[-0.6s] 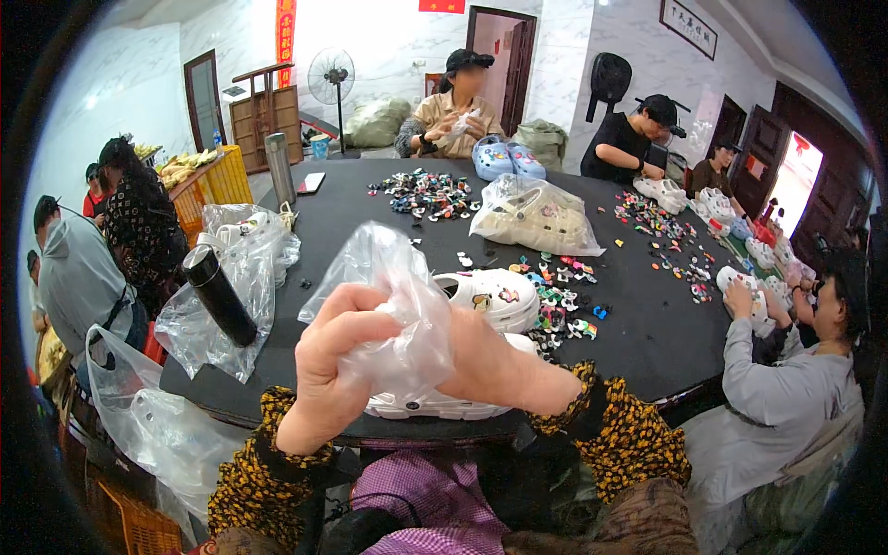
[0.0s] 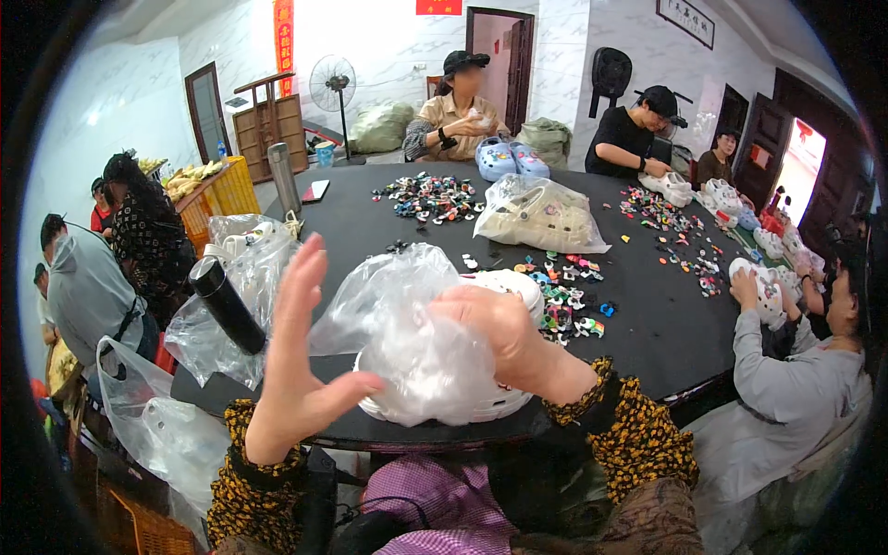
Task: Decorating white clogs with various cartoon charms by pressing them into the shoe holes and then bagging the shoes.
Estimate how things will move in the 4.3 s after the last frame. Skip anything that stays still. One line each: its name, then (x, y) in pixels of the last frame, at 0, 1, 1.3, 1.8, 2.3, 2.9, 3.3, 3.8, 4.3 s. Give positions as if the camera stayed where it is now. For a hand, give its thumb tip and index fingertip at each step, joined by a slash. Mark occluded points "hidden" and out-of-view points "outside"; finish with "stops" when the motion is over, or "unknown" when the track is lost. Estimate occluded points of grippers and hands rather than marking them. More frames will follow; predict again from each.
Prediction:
crumpled clear plastic bag: (409, 340) (322, 323) (373, 383) (348, 327) (408, 419) (361, 425) (380, 359) (389, 366) (394, 361)
left hand: (379, 383)/(313, 255) (318, 327)/(316, 293) (368, 378)/(375, 349) (326, 338)/(332, 301) (377, 421)/(405, 396) (361, 431)/(381, 405) (362, 365)/(386, 349) (379, 353)/(391, 340) (373, 367)/(377, 356)
right hand: (436, 345)/(425, 308) (485, 322)/(473, 299) (478, 344)/(467, 333) (458, 347)/(447, 300) (460, 328)/(444, 311) (384, 341)/(389, 337) (381, 293)/(368, 295) (403, 332)/(401, 319) (448, 383)/(451, 337)

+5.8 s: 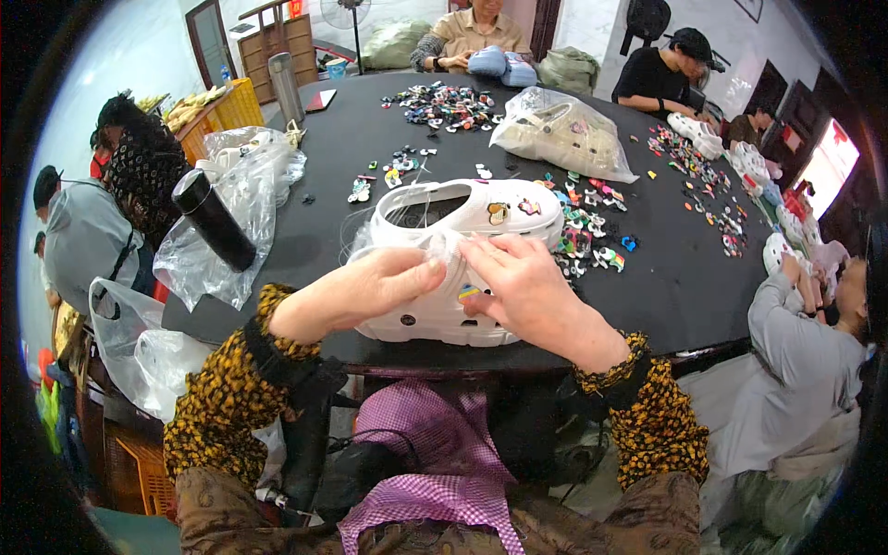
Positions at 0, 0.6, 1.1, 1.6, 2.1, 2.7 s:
crumpled clear plastic bag: (423, 257) (397, 280) (397, 280) (397, 280) (397, 280) (538, 214)
pair of white clogs with charms: (455, 258) (455, 258) (455, 258) (455, 258) (460, 268) (573, 222)
left hand: (442, 274)/(427, 288) (347, 230)/(363, 225) (307, 161)/(318, 155) (340, 198)/(347, 197) (343, 201)/(351, 202) (344, 204)/(352, 203)
right hand: (470, 307)/(465, 246) (483, 261)/(477, 217) (452, 287)/(435, 246) (452, 289)/(442, 254) (477, 313)/(456, 269) (600, 263)/(593, 214)

